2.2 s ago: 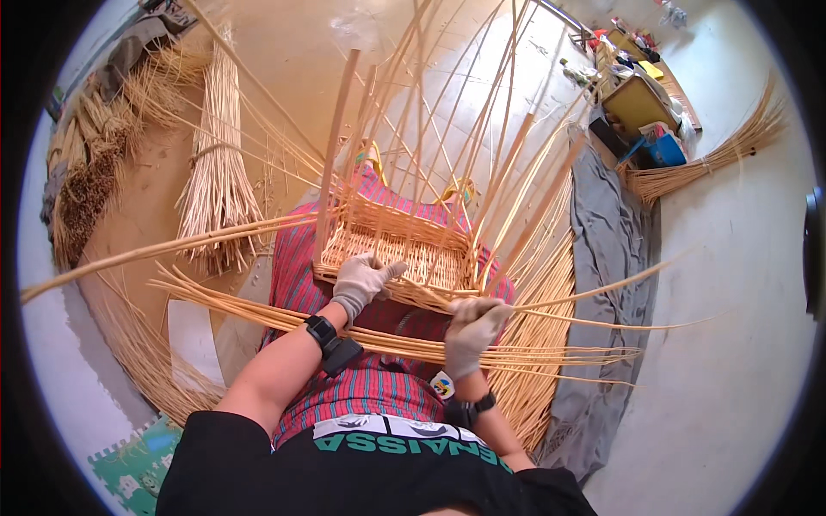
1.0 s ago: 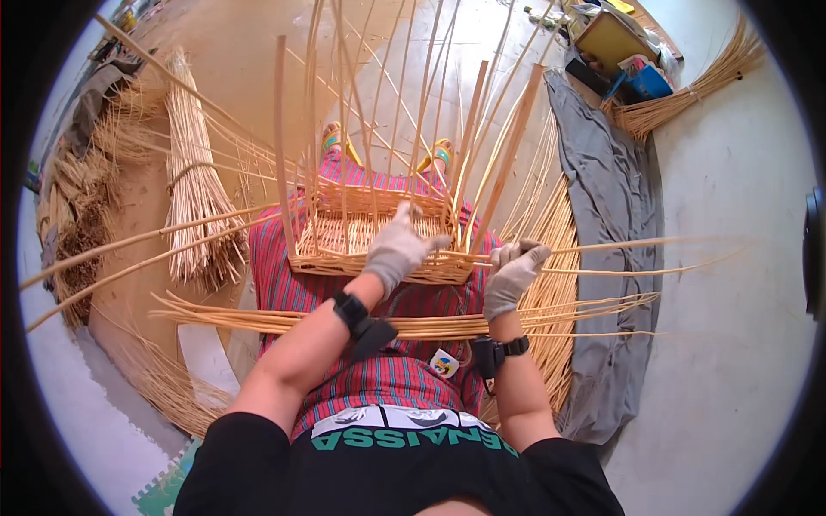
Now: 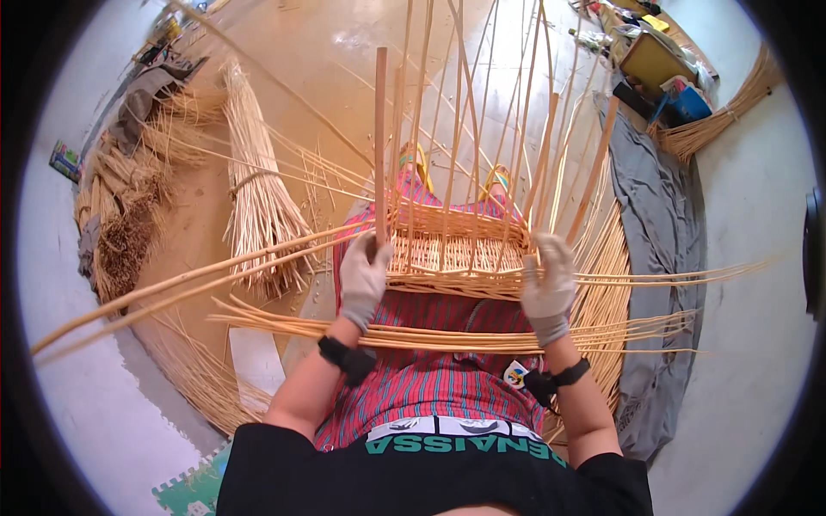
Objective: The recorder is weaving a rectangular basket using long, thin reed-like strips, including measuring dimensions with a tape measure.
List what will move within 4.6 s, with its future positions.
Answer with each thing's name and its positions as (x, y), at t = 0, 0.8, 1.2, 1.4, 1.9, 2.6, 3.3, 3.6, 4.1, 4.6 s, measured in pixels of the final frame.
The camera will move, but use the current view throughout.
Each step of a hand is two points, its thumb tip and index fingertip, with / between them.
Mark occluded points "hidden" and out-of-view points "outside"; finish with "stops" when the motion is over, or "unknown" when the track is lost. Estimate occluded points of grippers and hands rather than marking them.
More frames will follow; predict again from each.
long thin reed strip: hidden hidden hidden hidden hidden (410, 293) (536, 294) (547, 307) (564, 317) (439, 105)
left hand: (396, 248)/(388, 240) (437, 291)/(447, 263) (438, 286)/(445, 265) (437, 287)/(436, 276) (434, 288)/(442, 271) (363, 291)/(361, 284) (385, 278)/(376, 247) (382, 279)/(373, 254) (421, 266)/(414, 266) (424, 264)/(425, 275)
right hand: (523, 256)/(536, 229) (486, 181)/(478, 172) (455, 223)/(458, 199) (438, 226)/(440, 225) (436, 237)/(442, 228) (502, 306)/(502, 290) (576, 294)/(578, 295) (551, 313)/(559, 314) (542, 311)/(548, 312) (424, 150)/(430, 117)

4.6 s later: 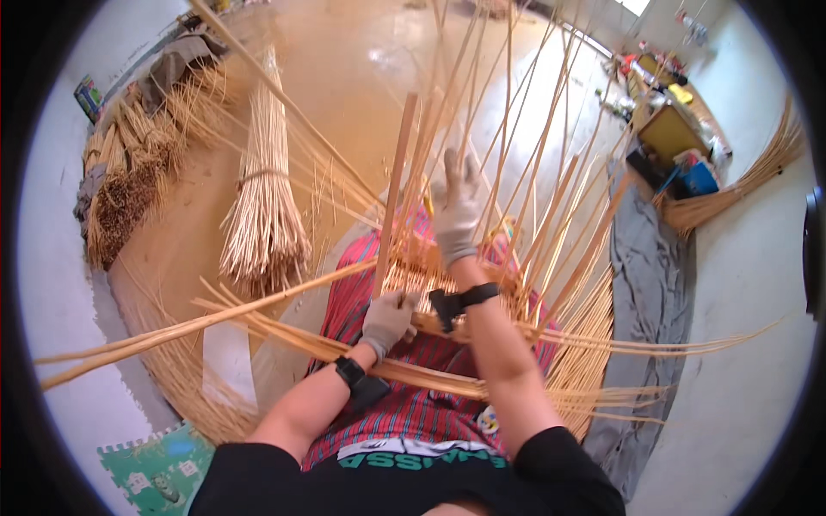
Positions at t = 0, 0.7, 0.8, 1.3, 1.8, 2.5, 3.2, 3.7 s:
small bunch of reed strips: (426, 378) (426, 378) (426, 378) (426, 378) (426, 378) (426, 378) (426, 378) (372, 362)
long thin reed strip: (465, 148) (535, 333) (568, 316) (514, 210) (607, 338) (570, 319) (607, 302) (607, 302)
left hand: (415, 298)/(414, 308) (431, 292)/(409, 299) (435, 286)/(415, 280) (469, 303)/(457, 318) (486, 285)/(465, 267) (519, 321)/(514, 318) (275, 307)/(277, 298) (270, 331)/(261, 328)
right hand: (439, 188)/(452, 158) (523, 323)/(508, 322) (532, 318)/(537, 315) (507, 251)/(531, 225) (567, 334)/(563, 330) (568, 309)/(572, 305) (469, 364)/(467, 352) (427, 389)/(427, 378)

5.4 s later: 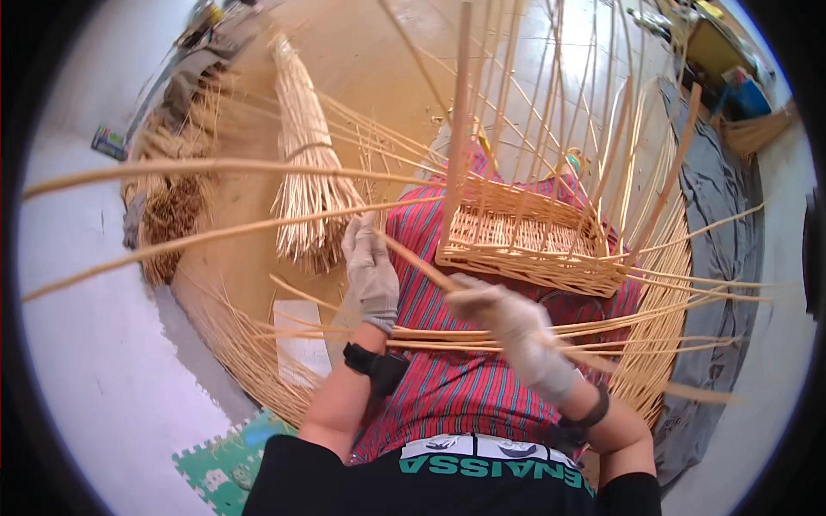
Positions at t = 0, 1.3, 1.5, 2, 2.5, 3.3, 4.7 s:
long thin reed strip: (510, 316) (521, 345) (587, 271) (594, 271) (479, 105) (634, 254) (672, 257)
left hand: (380, 229)/(369, 213) (423, 191)/(440, 233) (423, 194)/(442, 233) (463, 251)/(455, 238) (460, 242)/(449, 236) (455, 208)/(441, 219) (514, 205)/(491, 191)
right hand: (500, 305)/(460, 310) (489, 325)/(499, 328) (535, 257)/(548, 271) (536, 262)/(548, 271) (463, 162)/(469, 99) (597, 248)/(605, 245) (636, 258)/(632, 251)

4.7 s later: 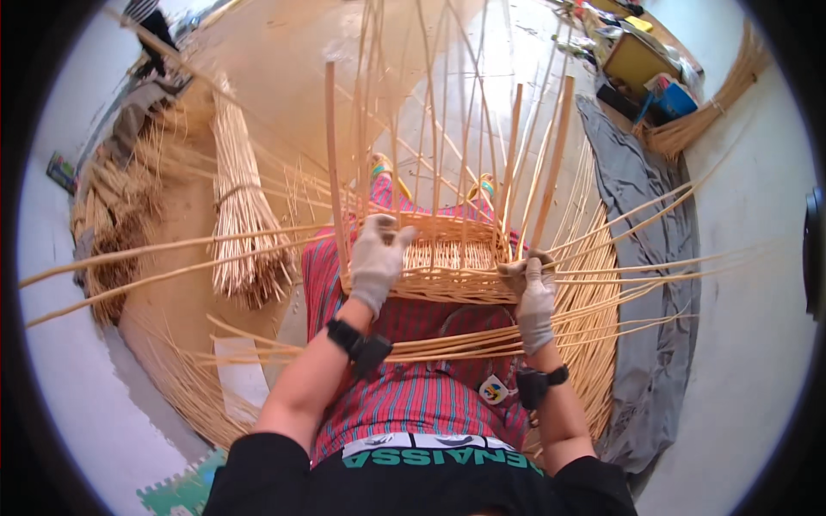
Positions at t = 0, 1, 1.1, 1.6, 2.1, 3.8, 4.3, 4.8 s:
small bunch of reed strips: (445, 347) (445, 347) (445, 347) (445, 347) (445, 347) (375, 353) (361, 354) (387, 347)
long thin reed strip: (574, 255) (586, 286) (570, 284) hidden hidden hidden hidden hidden
left hand: (411, 229)/(390, 219) (485, 268)/(473, 263) (477, 260)/(466, 245) (356, 229)/(363, 247) (349, 238)/(364, 252) (301, 339)/(296, 332) (304, 330)/(300, 327) (311, 308)/(301, 308)
right hand: (536, 262)/(533, 256) (533, 290)/(545, 269) (516, 296)/(526, 266) (483, 281)/(498, 263) (485, 283)/(495, 260) (461, 331)/(470, 331) (440, 360)/(444, 348) (509, 302)/(511, 296)

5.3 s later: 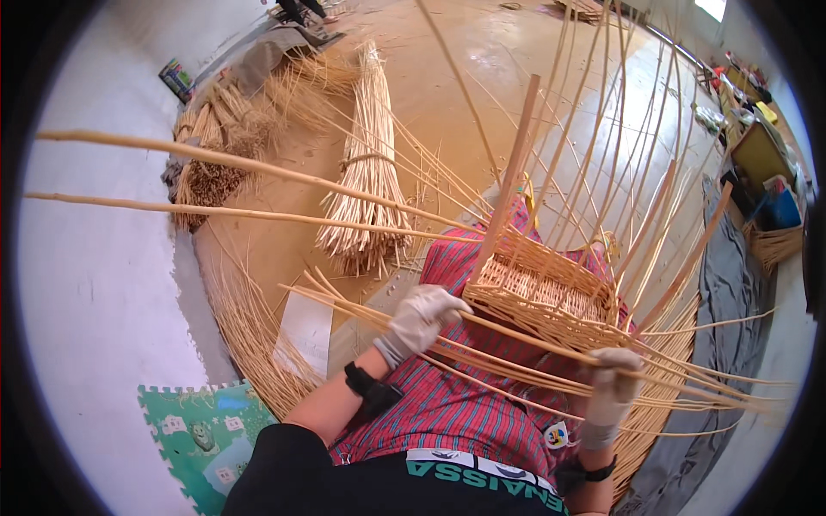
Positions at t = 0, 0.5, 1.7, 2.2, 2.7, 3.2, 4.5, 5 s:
long thin reed strip: (574, 355) (643, 355) (650, 347) (647, 340) (607, 212) (616, 297) (672, 273) (639, 359)
left hand: (462, 322)/(470, 316) (474, 288)/(474, 266) (472, 289)/(474, 273) (524, 296)/(512, 293) (524, 296)/(514, 304) (512, 293)/(506, 297) (549, 320)/(567, 292) (554, 323)/(553, 308)
right hand: (593, 368)/(599, 360) (643, 350)/(647, 349) (623, 329)/(624, 330) (614, 326)/(621, 330) (586, 236)/(593, 214) (611, 302)/(594, 298) (610, 292)/(635, 286) (584, 324)/(589, 318)

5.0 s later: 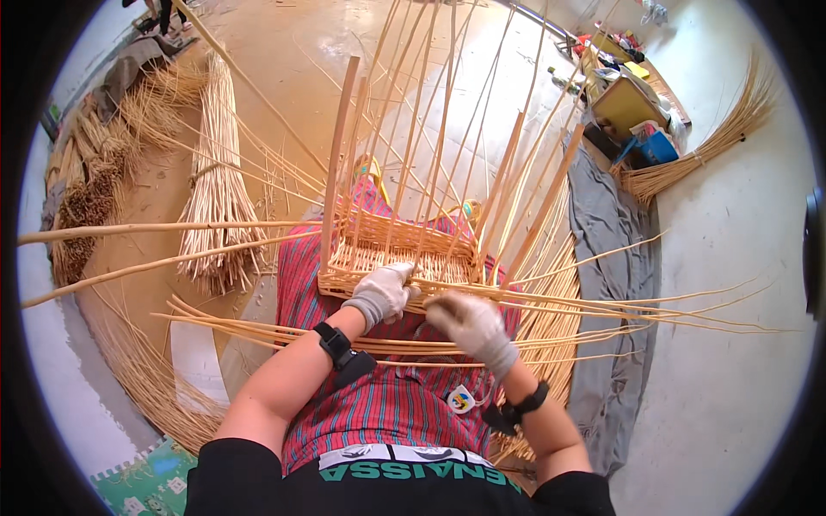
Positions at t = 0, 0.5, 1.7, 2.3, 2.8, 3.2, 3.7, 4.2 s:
rectangular wicker basket: (403, 261) (411, 267) (409, 268) (436, 269) (431, 231) (436, 218) (438, 216) (422, 271)
long thin reed strip: (516, 306) (474, 202) (547, 155) (580, 271) hidden hidden hidden hidden
left hand: (420, 292)/(416, 278) (430, 278)/(423, 287) (477, 274)/(464, 276) (370, 239)/(358, 210) (353, 169)/(353, 181) (364, 166)/(369, 180) (370, 152)/(371, 166) (335, 230)/(344, 244)
right hand: (447, 286)/(451, 279) (476, 230)/(480, 210) (525, 194)/(546, 153) (571, 269)/(575, 264) (519, 207)/(530, 218) (517, 210)/(524, 219) (525, 209)/(532, 217) (511, 275)/(519, 277)

